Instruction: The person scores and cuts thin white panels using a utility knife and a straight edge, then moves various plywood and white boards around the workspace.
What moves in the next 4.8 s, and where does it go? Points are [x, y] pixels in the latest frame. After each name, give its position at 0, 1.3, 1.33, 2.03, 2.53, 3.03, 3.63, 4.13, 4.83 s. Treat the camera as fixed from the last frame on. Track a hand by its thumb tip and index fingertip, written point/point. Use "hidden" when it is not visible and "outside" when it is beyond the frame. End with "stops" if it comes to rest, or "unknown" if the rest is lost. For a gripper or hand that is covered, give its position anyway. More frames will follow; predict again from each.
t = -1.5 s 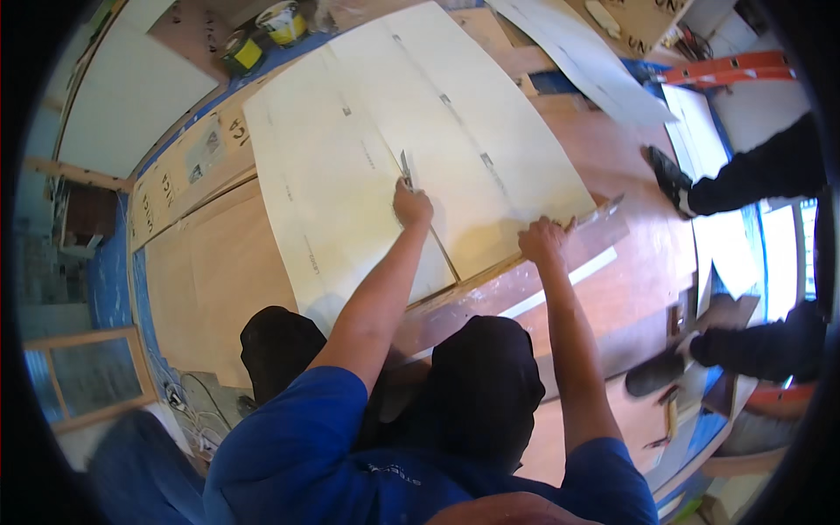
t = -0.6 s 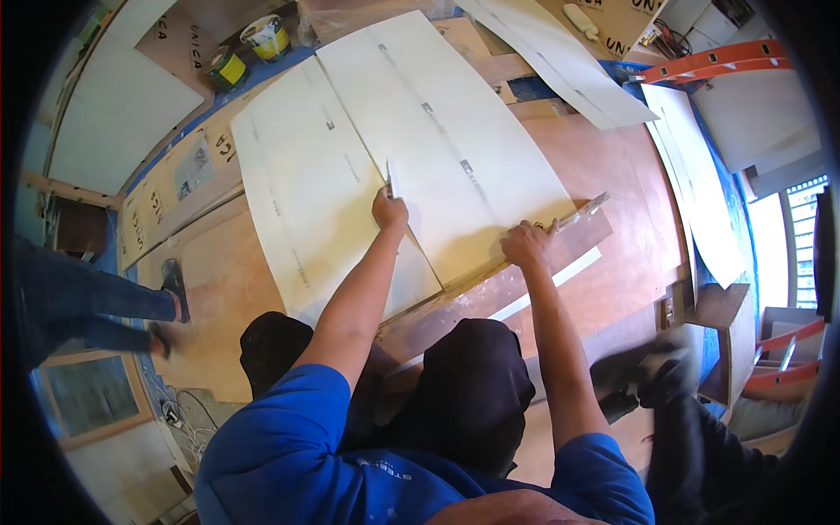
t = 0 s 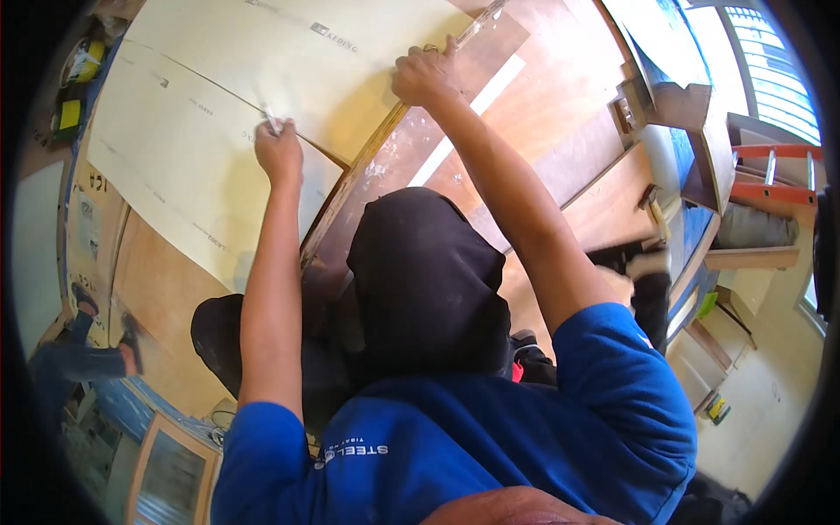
utility knife: [270, 119] [332, 148] [332, 147] [331, 152] [350, 147] [338, 147] [335, 149] [339, 143] [345, 157]
long plywood straight edge: [391, 142] [351, 144] [351, 144] [351, 144] [351, 144] [351, 144] [340, 127] [331, 155] [374, 108]
thin white panel: [308, 46] [290, 63] [289, 63] [315, 89] [316, 60] [222, 23] [252, 39] stops
left hand: [288, 121]/[278, 127] [330, 169]/[322, 176] [330, 169]/[322, 175] [329, 172]/[321, 177] [342, 166]/[336, 171] [329, 165]/[324, 172] [335, 170]/[327, 176] [330, 164]/[324, 169] [340, 174]/[333, 177]
right hand: [399, 70]/[405, 71] [410, 67]/[385, 20] [409, 71]/[375, 25] [397, 5]/outside outside outside [461, 5]/outside [453, 32]/[489, 39] [460, 32]/[478, 33]

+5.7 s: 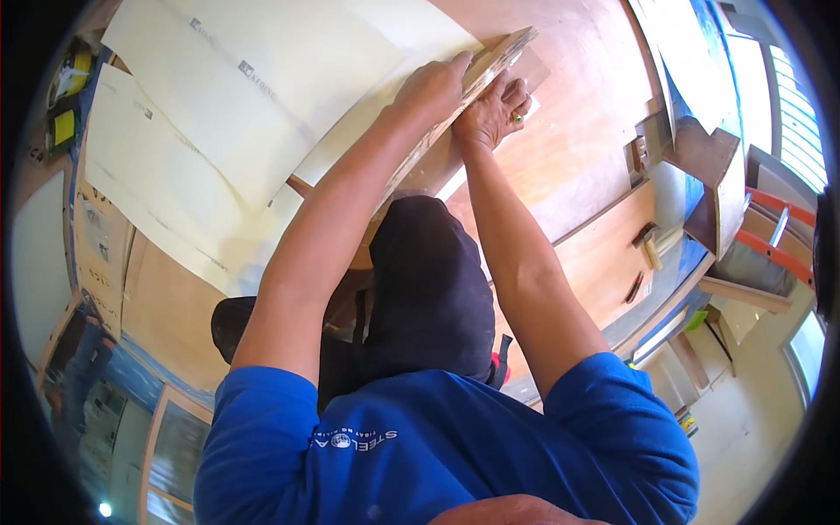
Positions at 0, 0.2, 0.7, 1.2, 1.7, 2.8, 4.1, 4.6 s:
utility knife: hidden hidden [467, 62] [454, 80] [441, 99] [431, 78] hidden hidden
long plywood straight edge: [417, 151] [420, 152] [420, 153] [421, 154] [394, 184] [407, 166] [371, 206] [424, 153]
left hand: [457, 79]/[465, 54] [462, 78]/[469, 56] [453, 80]/[455, 62] [454, 81]/[469, 59] [414, 125]/[437, 97] [398, 117]/[418, 79] [307, 263]/[325, 231] [458, 79]/[475, 53]

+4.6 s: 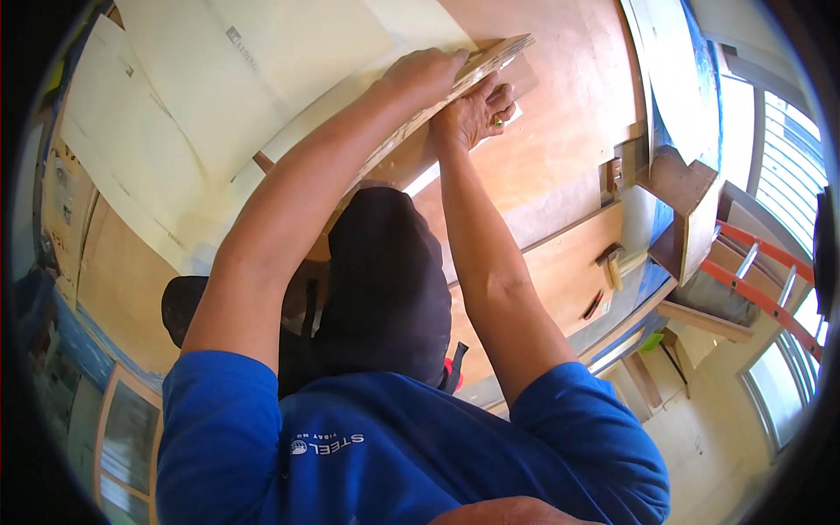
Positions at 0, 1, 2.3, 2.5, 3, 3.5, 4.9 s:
utility knife: hidden [297, 193] [341, 131] [349, 121] [331, 161] [317, 195] hidden
long plywood straight edge: [396, 143] [356, 174] [353, 181] [370, 160] [386, 147] [359, 170] [355, 176]
left hand: [441, 74]/[463, 51] [263, 224]/[286, 193] [265, 251]/[287, 217] [308, 158]/[339, 120] [437, 75]/[449, 63] [282, 224]/[309, 192] [264, 252]/[286, 218]

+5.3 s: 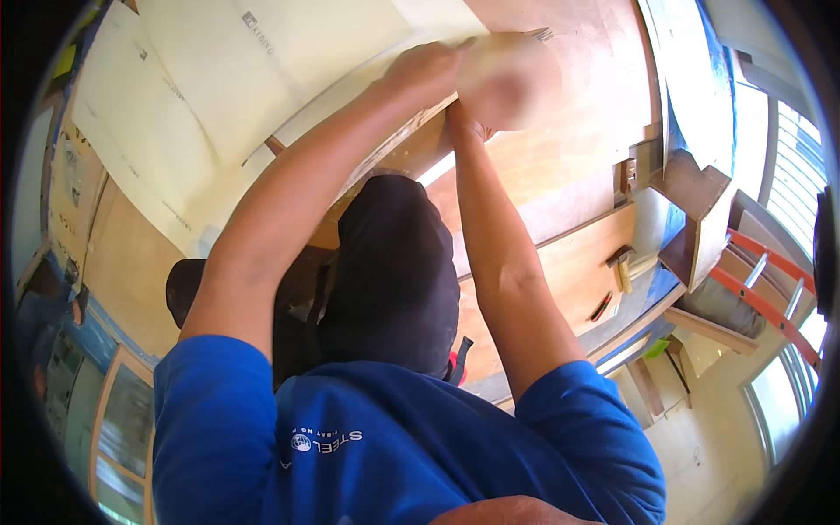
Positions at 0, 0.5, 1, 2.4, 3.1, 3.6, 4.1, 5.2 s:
utility knife: hidden hidden [292, 193] [356, 125] [418, 107] [302, 180] hidden hidden
long plywood straight edge: [400, 135] [366, 169] [360, 166] [383, 151] [367, 167] [370, 159] [403, 138] [412, 130]
left hand: [450, 68]/[472, 41] [393, 117]/[414, 100] [274, 208]/[298, 174] [329, 145]/[359, 111] [382, 123]/[413, 103] [277, 191]/[304, 162] [471, 64]/[480, 56] [476, 60]/[488, 46]

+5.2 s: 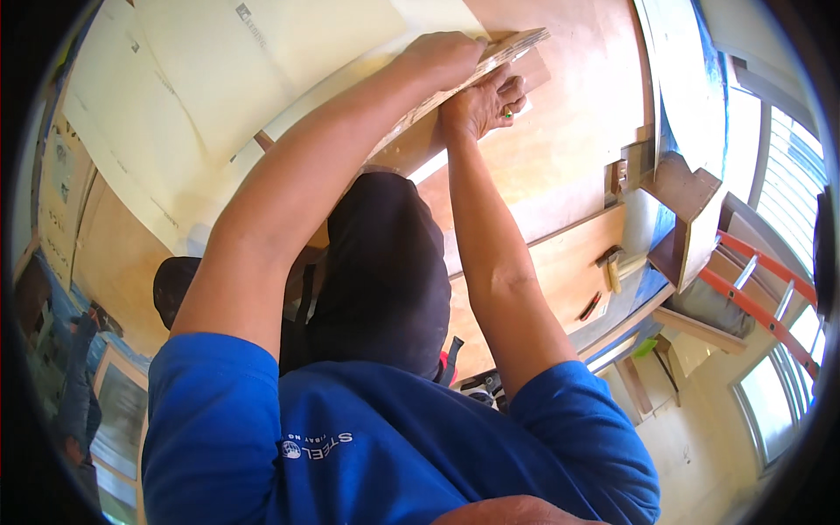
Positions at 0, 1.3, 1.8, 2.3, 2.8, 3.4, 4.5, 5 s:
utility knife: hidden hidden [251, 190] [227, 228] [235, 215] [219, 224] [234, 218] [236, 218]
long plywood straight edge: [403, 129] [390, 133] [368, 161] [339, 183] [297, 248] stops
thin white panel: [245, 37] [245, 37] [245, 37] [245, 37] [208, 18] [188, 25] [190, 20] [224, 10]
thin white panel: [361, 66] [361, 66] [361, 66] [361, 66] [361, 66] [361, 66] [361, 66] [359, 107]
left hand: [468, 58]/[480, 44] [437, 77]/[449, 68] [264, 221]/[252, 206] [237, 250]/[229, 237] [247, 238]/[235, 224] [228, 242]/[220, 229] [243, 242]/[232, 231] [247, 240]/[237, 228]
right hand: [468, 69]/[509, 63] [461, 68]/[506, 64] [478, 72]/[520, 71] [499, 67]/[511, 65] [301, 54]/[319, 53] [323, 60]/[363, 34] [363, 52]/[400, 36] [370, 62]/[399, 56]

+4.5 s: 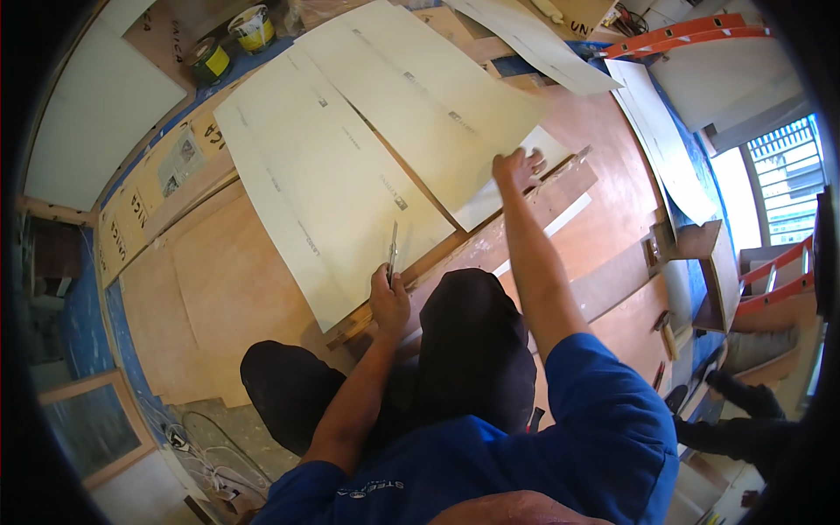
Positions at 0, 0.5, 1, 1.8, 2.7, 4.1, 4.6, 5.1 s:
utility knife: [392, 252] [394, 253] [385, 255] [396, 253] [374, 197] [273, 225] [155, 274] hidden
thin white panel: [423, 94] [430, 103] [439, 111] [429, 90] [399, 149] [301, 183] [233, 212] hidden
thin white panel: [488, 197] [485, 204] [485, 201] [496, 159] [507, 254] hidden hidden hidden
left hand: [394, 274]/[384, 265] [398, 274]/[388, 265] [391, 272]/[381, 266] [399, 271]/[389, 262] [400, 201]/[389, 203] [292, 242]/[291, 242] [186, 312]/[192, 305] [173, 404]/[170, 386]
right hand: [500, 159]/[519, 153] [496, 172]/[510, 173] [500, 159]/[515, 156] [499, 134]/[504, 127] [512, 245]/[511, 246] [420, 157]/[421, 165] [399, 54]/[395, 57] unknown

